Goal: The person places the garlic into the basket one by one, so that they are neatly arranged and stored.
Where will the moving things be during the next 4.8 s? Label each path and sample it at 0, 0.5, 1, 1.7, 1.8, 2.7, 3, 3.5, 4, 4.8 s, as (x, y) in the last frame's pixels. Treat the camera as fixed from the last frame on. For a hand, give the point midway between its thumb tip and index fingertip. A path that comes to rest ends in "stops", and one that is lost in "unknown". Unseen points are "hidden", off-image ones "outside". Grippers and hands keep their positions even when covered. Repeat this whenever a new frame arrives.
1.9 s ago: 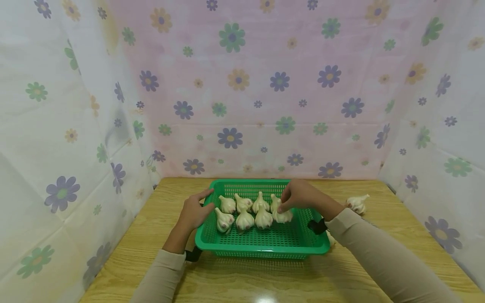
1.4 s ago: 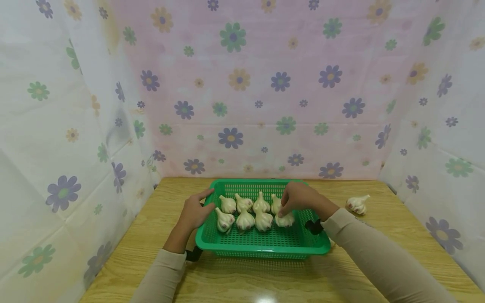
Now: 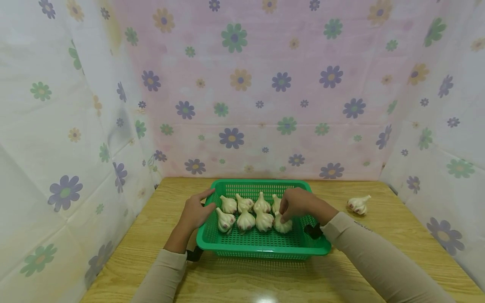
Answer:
right hand: (286, 221) (287, 212) (298, 202) (317, 197) (320, 197) (339, 203) (338, 207) (334, 213) (333, 216) (334, 218)

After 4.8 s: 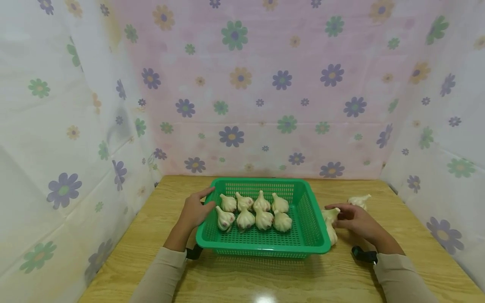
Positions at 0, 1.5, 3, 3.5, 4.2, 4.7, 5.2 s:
white garlic bulb: (329, 216) (329, 203) (302, 191) (284, 194) (261, 207) (248, 216) (242, 224)
right hand: (334, 216) (339, 200) (310, 188) (293, 193) (267, 204) (255, 213) (245, 221)

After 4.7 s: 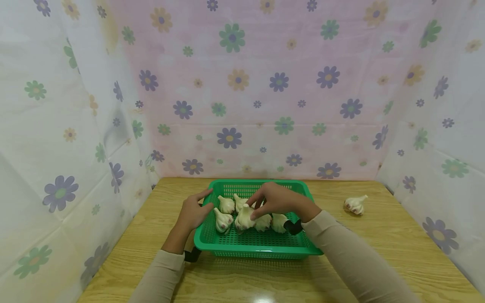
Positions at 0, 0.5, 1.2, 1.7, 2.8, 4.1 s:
white garlic bulb: (246, 217) (240, 225) (231, 235) (229, 238) stops
right hand: (253, 215) (244, 223) (233, 231) (233, 237) (230, 234) (229, 230)

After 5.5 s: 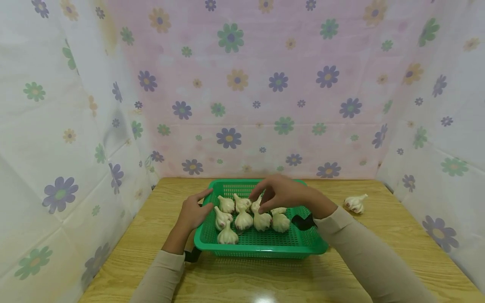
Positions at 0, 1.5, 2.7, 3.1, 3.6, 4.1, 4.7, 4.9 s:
white garlic bulb: (329, 231) (329, 231) (329, 233) (327, 230) (326, 226) (328, 224) (330, 217) (330, 214)
right hand: (258, 208) (322, 201) (327, 222) (329, 225) (330, 229) (336, 220) (339, 211) (339, 209)

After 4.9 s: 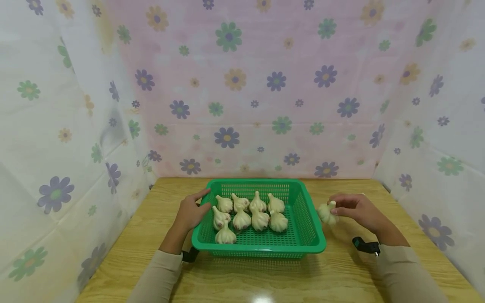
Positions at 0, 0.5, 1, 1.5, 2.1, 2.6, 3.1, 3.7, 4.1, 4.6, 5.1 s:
white garlic bulb: (327, 213) (326, 204) (312, 200) (294, 203) (279, 210) (264, 220) (259, 226) (252, 236) (252, 239) (250, 238) (249, 237)
right hand: (337, 209) (335, 198) (322, 195) (302, 196) (284, 203) (269, 212) (260, 217) (253, 229) (252, 234) stops

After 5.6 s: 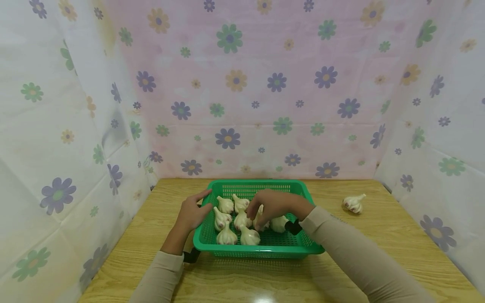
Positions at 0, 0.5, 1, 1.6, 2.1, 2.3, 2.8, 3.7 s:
right hand: (256, 225) (270, 204) (296, 188) (326, 172) (341, 174) (348, 177) (356, 198) (352, 206)

